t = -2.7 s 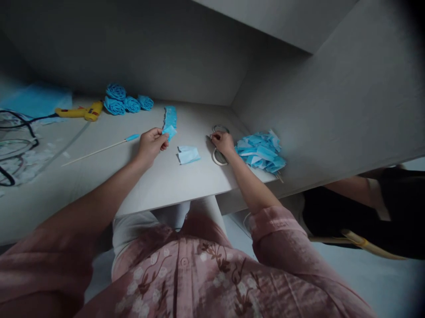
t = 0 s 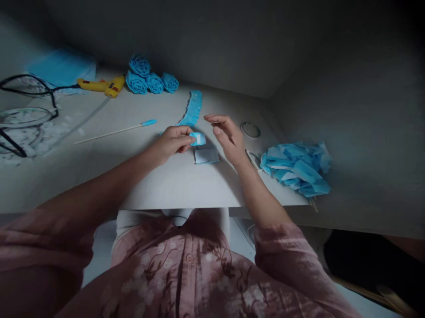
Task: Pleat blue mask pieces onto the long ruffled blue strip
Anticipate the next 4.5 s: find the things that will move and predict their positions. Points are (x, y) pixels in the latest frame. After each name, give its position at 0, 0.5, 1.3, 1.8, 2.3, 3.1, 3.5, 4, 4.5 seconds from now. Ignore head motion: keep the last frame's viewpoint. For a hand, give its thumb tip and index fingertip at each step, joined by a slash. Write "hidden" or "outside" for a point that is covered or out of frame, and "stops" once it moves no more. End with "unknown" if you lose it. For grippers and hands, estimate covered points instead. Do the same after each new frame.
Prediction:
small pleated blue mask piece: (198, 139) (199, 139) (200, 132) (196, 132) (197, 132) (197, 129) (200, 132) (199, 135) (194, 138)
small white tape piece: hidden hidden hidden hidden hidden hidden (235, 125) (209, 120) (204, 130)
left hand: (195, 141)/(191, 141) (198, 135)/(192, 139) (199, 136)/(191, 141) (196, 137)/(188, 139) (196, 136)/(192, 138) (196, 133)/(192, 136) (197, 136)/(193, 140) (199, 133)/(193, 139) (198, 140)/(192, 146)
right hand: (211, 131)/(201, 124) (199, 136)/(194, 120) (200, 135)/(195, 119) (241, 125)/(236, 118) (237, 135)/(234, 134) (237, 134)/(234, 136) (237, 122)/(235, 126) (210, 117)/(202, 130) (205, 129)/(200, 129)

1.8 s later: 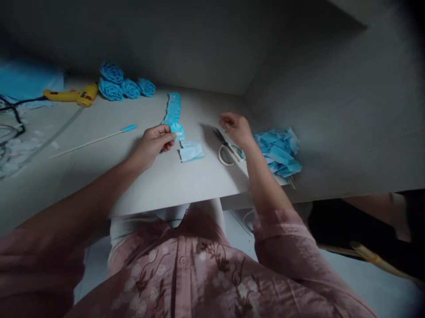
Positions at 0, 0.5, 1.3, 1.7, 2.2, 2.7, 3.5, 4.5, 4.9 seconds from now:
small white tape piece: hidden hidden hidden (214, 122) (187, 118) (184, 128) (181, 135) (181, 132) hidden
left hand: (178, 137)/(171, 139) (178, 135)/(175, 138) (178, 133)/(174, 136) (179, 135)/(175, 139) (180, 132)/(176, 139) (181, 139)/(175, 145) stops
right hand: (220, 122)/(215, 115) (218, 131)/(216, 131) (219, 130)/(216, 132) (215, 119)/(215, 123) (187, 115)/(183, 129) (185, 127)/(181, 129) (185, 134)/(179, 135) (184, 131)/(178, 120) (180, 136)/(175, 124)

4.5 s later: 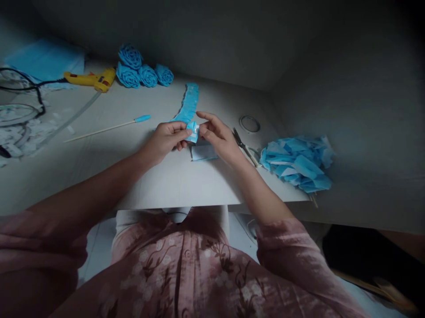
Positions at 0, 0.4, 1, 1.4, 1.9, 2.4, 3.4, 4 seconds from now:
right hand: (200, 128)/(193, 114) (194, 133)/(190, 118) (196, 131)/(192, 120) (194, 132)/(190, 119) (200, 123)/(193, 117) (189, 137)/(197, 137) (192, 132)/(195, 134) (194, 129)/(194, 133)

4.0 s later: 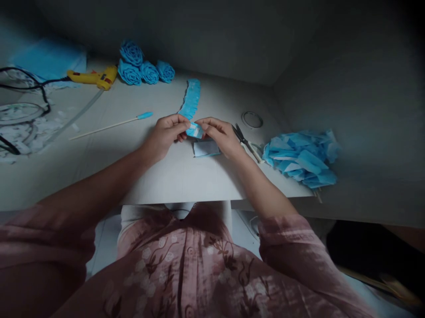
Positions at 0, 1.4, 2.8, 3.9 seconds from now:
left hand: (192, 125)/(188, 128) (193, 131)/(188, 134) (195, 134)/(191, 135) (191, 122)/(191, 125)
right hand: (197, 125)/(196, 129) (195, 130)/(192, 117) (190, 134)/(190, 121) (192, 130)/(199, 131)

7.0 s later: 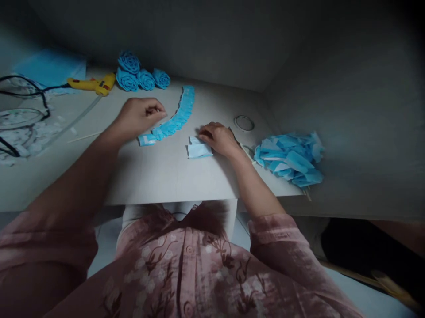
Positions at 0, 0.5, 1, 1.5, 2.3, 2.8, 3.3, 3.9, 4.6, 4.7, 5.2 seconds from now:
square blue-and-white mask piece: (196, 140) (198, 138) (208, 120) (195, 135) (198, 131) (197, 132) (196, 133) (198, 134) (193, 129) (193, 130) (186, 124)
rectangular blue-and-white mask piece: (199, 151) (189, 149) (192, 150) (180, 146) stops
left hand: (164, 115)/(163, 118) (190, 138)/(195, 135) (190, 148)/(195, 146) (182, 122)/(184, 110) (71, 86)/(68, 79) (71, 93)/(73, 81) (83, 92)/(83, 89) (180, 114)/(177, 102) (196, 130)/(184, 137) (196, 131)/(184, 138) (178, 102)/(196, 121)
right hand: (200, 136)/(199, 135) (196, 128)/(201, 130) (212, 109)/(209, 109) (195, 126)/(193, 120) (200, 120)/(197, 119) (199, 121)/(196, 121) (198, 121)/(195, 122) (198, 122)/(194, 119) (204, 114)/(196, 116) (198, 122)/(194, 123) (197, 129)/(194, 134)

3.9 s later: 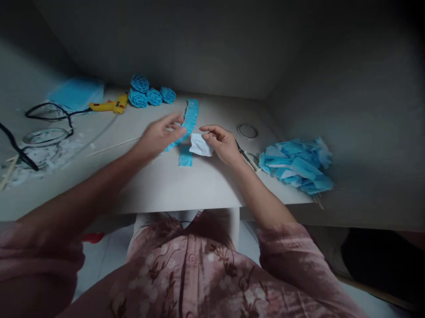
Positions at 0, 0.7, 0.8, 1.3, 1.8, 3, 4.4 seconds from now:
square blue-and-white mask piece: (201, 145) (197, 141) (197, 142) (191, 137) (191, 135) (196, 136) (198, 135)
left hand: (185, 127)/(181, 116) (199, 141)/(189, 148) (200, 142)/(189, 149) (182, 117)/(199, 132) (189, 137)/(186, 116) (190, 139)/(193, 137) (183, 132)/(182, 136)
right hand: (201, 134)/(197, 131) (206, 127)/(199, 127) (201, 134)/(198, 134) (200, 140)/(198, 145) (206, 127)/(199, 139) (196, 138)/(199, 145) (202, 132)/(205, 140)

